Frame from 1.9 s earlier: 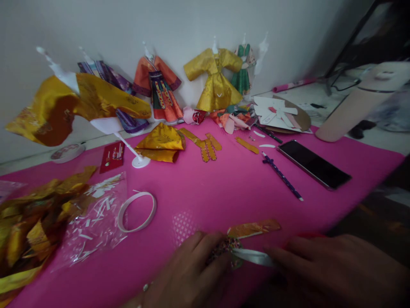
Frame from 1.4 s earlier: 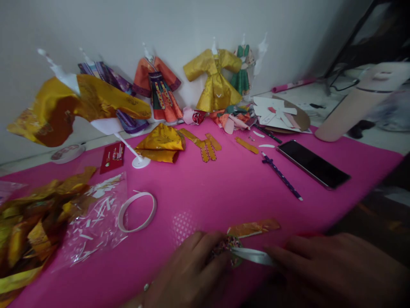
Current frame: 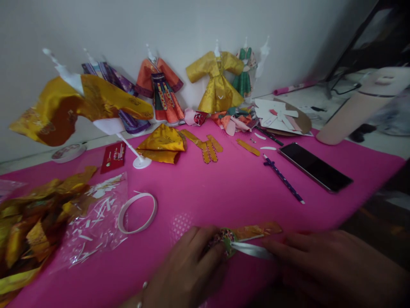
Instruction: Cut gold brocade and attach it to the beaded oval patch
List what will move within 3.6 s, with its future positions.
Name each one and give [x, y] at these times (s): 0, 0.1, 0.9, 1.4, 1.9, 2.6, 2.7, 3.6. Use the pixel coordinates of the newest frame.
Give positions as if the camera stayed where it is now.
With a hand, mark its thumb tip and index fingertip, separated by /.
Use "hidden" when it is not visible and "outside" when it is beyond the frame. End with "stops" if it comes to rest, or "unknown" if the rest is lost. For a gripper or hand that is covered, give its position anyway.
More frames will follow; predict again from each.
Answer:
red-handled scissors: [272, 252] [271, 251] [272, 241] stops
green beaded oval patch: [219, 241] [217, 237] [209, 226] [206, 228] stops
left hand: [222, 256]/[233, 249] [220, 252]/[231, 243] [212, 242]/[222, 228] [240, 283]/[235, 261] [240, 281]/[235, 261] [241, 282]/[235, 262] [240, 281]/[236, 261] [238, 276]/[234, 259]

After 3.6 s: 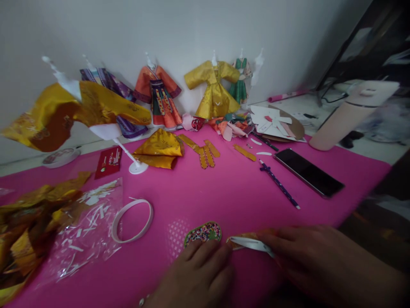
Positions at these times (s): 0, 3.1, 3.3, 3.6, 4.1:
red-handled scissors: [268, 249] [277, 247] [276, 256] [274, 273] [273, 275]
green beaded oval patch: [203, 234] [208, 239] [213, 247] [221, 255] [224, 261]
left hand: [235, 286]/[232, 267] [206, 246]/[216, 235] [209, 253]/[218, 245] [214, 264]/[226, 257] [216, 267]/[228, 263]
right hand: [283, 254]/[256, 247] [293, 257]/[269, 243] unknown

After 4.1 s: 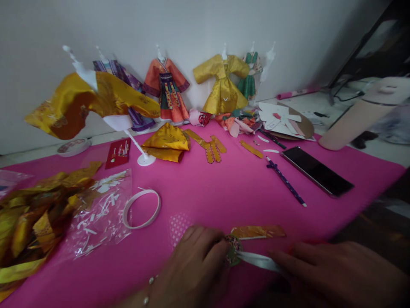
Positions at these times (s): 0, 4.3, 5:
red-handled scissors: [277, 266] [275, 242] [278, 232]
green beaded oval patch: [229, 251] [205, 226] [211, 226]
left hand: [221, 255]/[234, 252] [239, 277]/[238, 255] [216, 245]/[228, 239]
right hand: [304, 270]/[270, 263] [290, 251]/[268, 247] [296, 244]/[280, 243]

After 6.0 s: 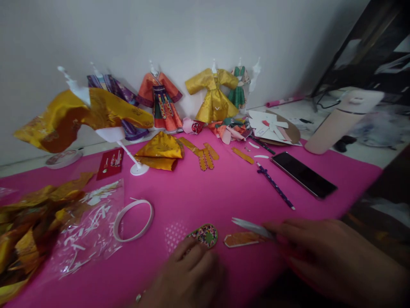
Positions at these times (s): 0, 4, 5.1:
red-handled scissors: [269, 234] [270, 266] [271, 268]
green beaded oval patch: [201, 238] [215, 251] [218, 255]
left hand: [224, 277]/[224, 272] [215, 263]/[230, 255] [219, 268]/[231, 259]
right hand: [288, 249]/[273, 246] [289, 277]/[264, 275] [295, 274]/[267, 269]

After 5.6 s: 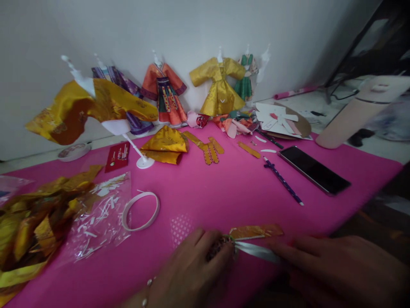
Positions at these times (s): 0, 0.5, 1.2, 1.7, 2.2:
red-handled scissors: [275, 257] [275, 261] [279, 279] stops
left hand: [222, 260]/[237, 247] [222, 259]/[234, 254] [224, 266]/[233, 266] stops
right hand: [297, 267]/[271, 256] [300, 271]/[272, 265] [307, 285]/[277, 280] unknown

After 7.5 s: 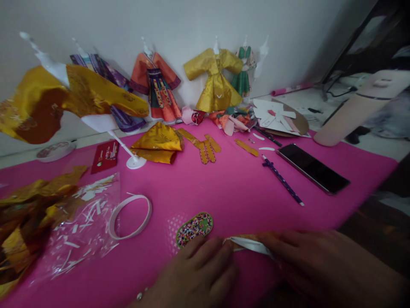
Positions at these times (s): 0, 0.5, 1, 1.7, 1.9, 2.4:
red-handled scissors: hidden [270, 250] [271, 246] [271, 240] [271, 241] [269, 245]
green beaded oval patch: [195, 230] [195, 230] [195, 230] [201, 228] [202, 227] [210, 237]
left hand: [233, 283]/[237, 265] [233, 287]/[236, 266] [227, 279]/[232, 267] [198, 236]/[209, 231] [199, 238]/[210, 231] [209, 247]/[218, 240]

